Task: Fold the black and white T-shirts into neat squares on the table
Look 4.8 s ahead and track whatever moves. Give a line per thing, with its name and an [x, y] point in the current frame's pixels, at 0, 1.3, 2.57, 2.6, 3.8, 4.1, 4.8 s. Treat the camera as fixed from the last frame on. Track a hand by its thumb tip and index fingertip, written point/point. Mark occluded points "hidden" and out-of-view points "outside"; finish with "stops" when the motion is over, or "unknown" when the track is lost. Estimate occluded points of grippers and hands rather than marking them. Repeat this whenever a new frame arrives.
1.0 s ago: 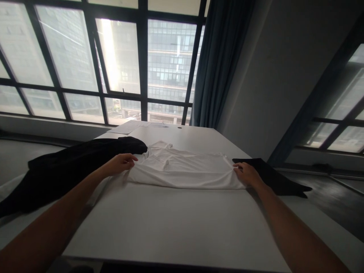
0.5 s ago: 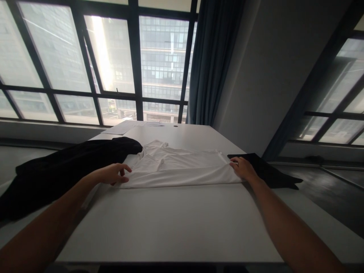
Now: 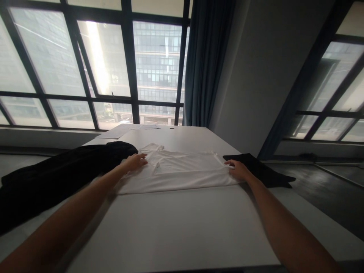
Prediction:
white T-shirt: [181, 170] [179, 174] [177, 179] stops
right hand: [232, 172]/[225, 164] [221, 181]/[219, 174] [217, 162]/[217, 162] [218, 163]/[217, 163] [219, 165]/[216, 164] [210, 171]/[210, 164] [211, 172]/[213, 165]

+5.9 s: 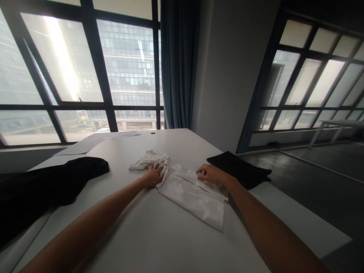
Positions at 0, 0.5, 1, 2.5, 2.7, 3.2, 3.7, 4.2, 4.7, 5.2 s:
white T-shirt: [179, 184] [156, 177] [149, 193] [142, 212] [145, 196] [145, 191] [144, 190] [145, 189] [145, 189] [143, 203]
left hand: [163, 174]/[162, 167] [144, 164]/[143, 165] [138, 228]/[146, 205] [115, 243]/[119, 239] [118, 197]/[123, 194] [128, 221]/[136, 201] [137, 212]/[139, 192] [133, 200]/[136, 186] [121, 206]/[127, 206] [112, 208]/[116, 205]
right hand: [198, 178]/[196, 175] [185, 193]/[182, 192] [170, 198]/[166, 195] [172, 219]/[172, 218] [165, 185]/[166, 184] [163, 202]/[160, 187] [149, 205]/[151, 187] [157, 194]/[156, 185] [171, 189]/[165, 192] [165, 185]/[165, 185]

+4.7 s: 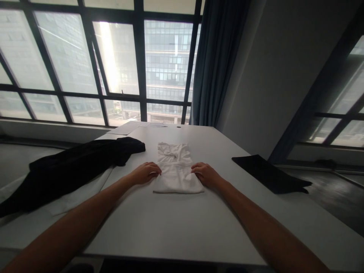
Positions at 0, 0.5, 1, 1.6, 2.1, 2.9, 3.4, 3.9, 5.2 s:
white T-shirt: [176, 169] [177, 176] [175, 172] [174, 171] [175, 172] [221, 163] [255, 164] [258, 164] [260, 167]
black T-shirt with yellow and white print: [77, 165] [77, 165] [77, 165] [77, 165] [77, 165] [77, 165] [77, 165] [77, 165] [108, 160]
left hand: [159, 175]/[161, 178] [158, 172]/[158, 173] [156, 168]/[158, 160] [171, 179]/[169, 168] [170, 177]/[163, 166] [170, 181]/[169, 172] [171, 181]/[170, 172] [163, 172]/[162, 164] [118, 150]/[120, 148]
right hand: [196, 175]/[191, 176] [195, 167]/[193, 169] [191, 167]/[187, 160] [180, 178]/[178, 169] [188, 170]/[194, 169] [230, 151]/[228, 143] [257, 158]/[263, 158] [240, 165]/[243, 163] [146, 158]/[140, 152]

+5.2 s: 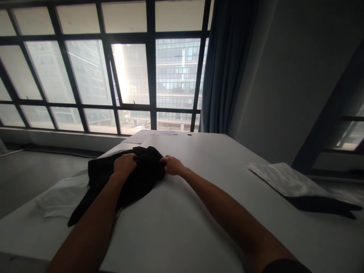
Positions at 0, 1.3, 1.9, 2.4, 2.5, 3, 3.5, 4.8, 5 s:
black T-shirt with yellow and white print: [136, 173] [225, 171] [241, 197] [253, 201] [249, 172] [215, 190] [222, 182] [218, 194] [220, 182]
left hand: [138, 161]/[139, 158] [148, 157]/[143, 154] [179, 193]/[182, 184] [182, 173]/[180, 170] [173, 159]/[172, 158] [186, 196]/[179, 199] [179, 175]/[175, 169] [175, 158]/[176, 156] [178, 165]/[179, 161]
right hand: [165, 169]/[158, 162] [231, 184]/[226, 178] [237, 193]/[223, 180] [244, 176]/[242, 172] [243, 165]/[242, 162] [239, 178]/[230, 169] [244, 174]/[242, 173] [231, 181]/[224, 176] [235, 186]/[231, 181]

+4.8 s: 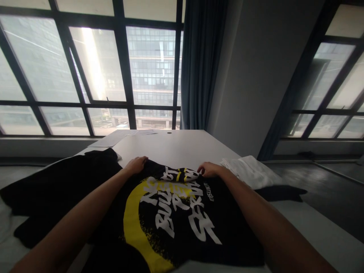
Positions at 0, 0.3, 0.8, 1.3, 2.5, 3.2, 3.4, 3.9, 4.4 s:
black T-shirt with yellow and white print: [171, 212] [174, 212] [171, 198] [173, 188] [170, 184] [174, 186] [173, 186] [172, 185] [167, 177]
left hand: [147, 161]/[149, 159] [150, 169]/[152, 164] [139, 156]/[141, 154] [141, 141]/[142, 139] [142, 167]/[142, 168] [142, 158]/[143, 156] [143, 151]/[143, 146] [150, 166]/[146, 161] [145, 159]/[141, 154]
right hand: [203, 179]/[197, 175] [205, 186]/[203, 180] [203, 160]/[200, 158] [204, 150]/[204, 147] [197, 175]/[198, 170] [194, 181]/[197, 177] [194, 181]/[197, 177] [194, 170]/[196, 164] [189, 154]/[192, 152]

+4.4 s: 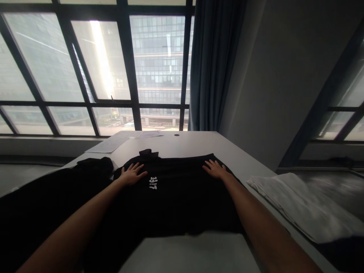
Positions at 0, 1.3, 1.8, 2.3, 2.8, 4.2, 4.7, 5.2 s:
black T-shirt with yellow and white print: [173, 196] [174, 203] [177, 217] [178, 208] [178, 207] [178, 216] [181, 216] [180, 220]
left hand: [146, 172]/[143, 165] [92, 246]/[108, 239] outside/[100, 264] [112, 225]/[111, 215] [105, 215]/[105, 210] [108, 221]/[103, 224] [113, 208]/[113, 199] [131, 244]/[136, 215]
right hand: [203, 166]/[205, 162] [271, 228]/[257, 219] [279, 221]/[272, 215] [253, 201]/[255, 194] [256, 199]/[256, 187] [255, 212]/[248, 206] [264, 212]/[260, 210] [239, 236]/[233, 209]

